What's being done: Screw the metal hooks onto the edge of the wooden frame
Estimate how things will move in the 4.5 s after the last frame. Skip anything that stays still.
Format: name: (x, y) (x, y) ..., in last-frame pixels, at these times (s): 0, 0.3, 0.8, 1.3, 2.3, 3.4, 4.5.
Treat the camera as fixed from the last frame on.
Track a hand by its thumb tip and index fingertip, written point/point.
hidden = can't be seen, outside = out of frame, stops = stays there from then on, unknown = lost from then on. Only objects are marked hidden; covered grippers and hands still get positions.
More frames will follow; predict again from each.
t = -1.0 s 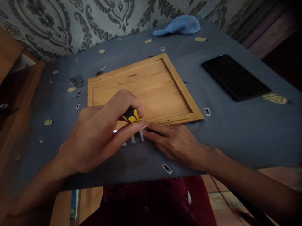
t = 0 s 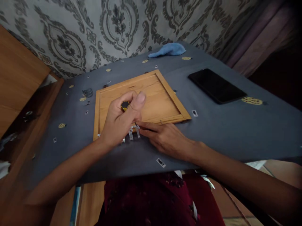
yellow and black screwdriver: (126, 108) (126, 103) (136, 114) (123, 116) (127, 114) (127, 113) (130, 111)
left hand: (146, 91)/(134, 114) (157, 81)/(131, 110) (153, 102)/(142, 111) (127, 122)/(132, 114) (137, 121)/(135, 112) (133, 120)/(132, 112) (138, 118)/(135, 111)

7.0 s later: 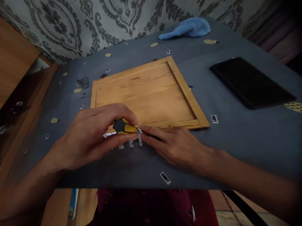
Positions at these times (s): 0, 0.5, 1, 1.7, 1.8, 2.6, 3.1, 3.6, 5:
yellow and black screwdriver: (128, 128) (130, 123) (130, 122) (107, 115) (108, 116) (114, 120) (111, 112) (118, 117) (118, 117)
left hand: (136, 135)/(135, 125) (145, 132)/(133, 120) (143, 129)/(133, 119) (117, 121)/(109, 112) (115, 121)/(109, 113) (123, 126)/(117, 117) (110, 114)/(106, 111) (122, 127)/(121, 118) (144, 145)/(142, 129)

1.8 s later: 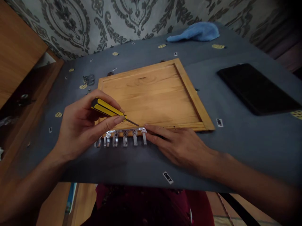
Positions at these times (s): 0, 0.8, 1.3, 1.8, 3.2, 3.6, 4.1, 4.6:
yellow and black screwdriver: (117, 112) (122, 117) (117, 110) (123, 114) stops
left hand: (125, 117)/(119, 108) (132, 122)/(126, 113) (116, 111)/(112, 107) (128, 124)/(127, 115) (149, 144)/(148, 128) (147, 143)/(146, 126) (147, 144)/(145, 124) (140, 134)/(138, 112)
right hand: (159, 139)/(143, 134) (160, 139)/(143, 135) (160, 139)/(144, 135) (160, 140)/(144, 135) (161, 141)/(147, 139) stops

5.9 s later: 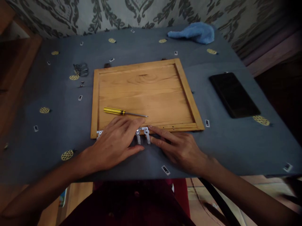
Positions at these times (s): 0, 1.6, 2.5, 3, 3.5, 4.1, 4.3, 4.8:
left hand: (142, 146)/(145, 122) (72, 87)/(70, 82) (85, 90)/(81, 84) (77, 89)/(78, 91) (75, 87)/(76, 90) (137, 126)/(134, 130) (146, 130)/(141, 134) (150, 129)/(144, 134)

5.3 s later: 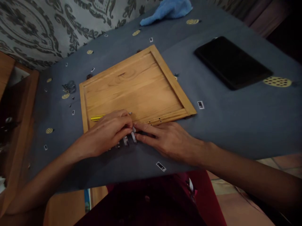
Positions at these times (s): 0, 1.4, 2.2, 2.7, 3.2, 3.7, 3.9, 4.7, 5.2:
yellow and black screwdriver: (100, 117) (103, 112) (98, 120) (101, 121) (97, 122) (101, 124) (101, 124) (106, 124) (108, 124)
left hand: (132, 127)/(129, 132) (94, 117)/(92, 115) (91, 109)/(90, 103) (96, 112)/(92, 105) (93, 113)/(91, 104) (100, 117)/(97, 107) (99, 118)/(99, 108) (114, 127)/(105, 100) (113, 128)/(107, 103)

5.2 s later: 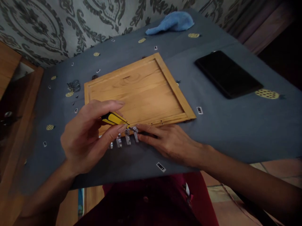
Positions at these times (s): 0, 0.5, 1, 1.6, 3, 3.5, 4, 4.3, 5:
yellow and black screwdriver: (119, 121) (120, 120) (120, 119) (120, 120) (117, 125) (115, 122) (118, 121) (103, 117) (105, 123)
left hand: (120, 126)/(123, 101) (126, 126)/(125, 101) (124, 123)/(125, 99) (126, 126)/(128, 104) (120, 129)/(125, 105) (116, 126)/(114, 101) (122, 126)/(125, 101) (123, 105)/(128, 108) (131, 100)/(132, 103)

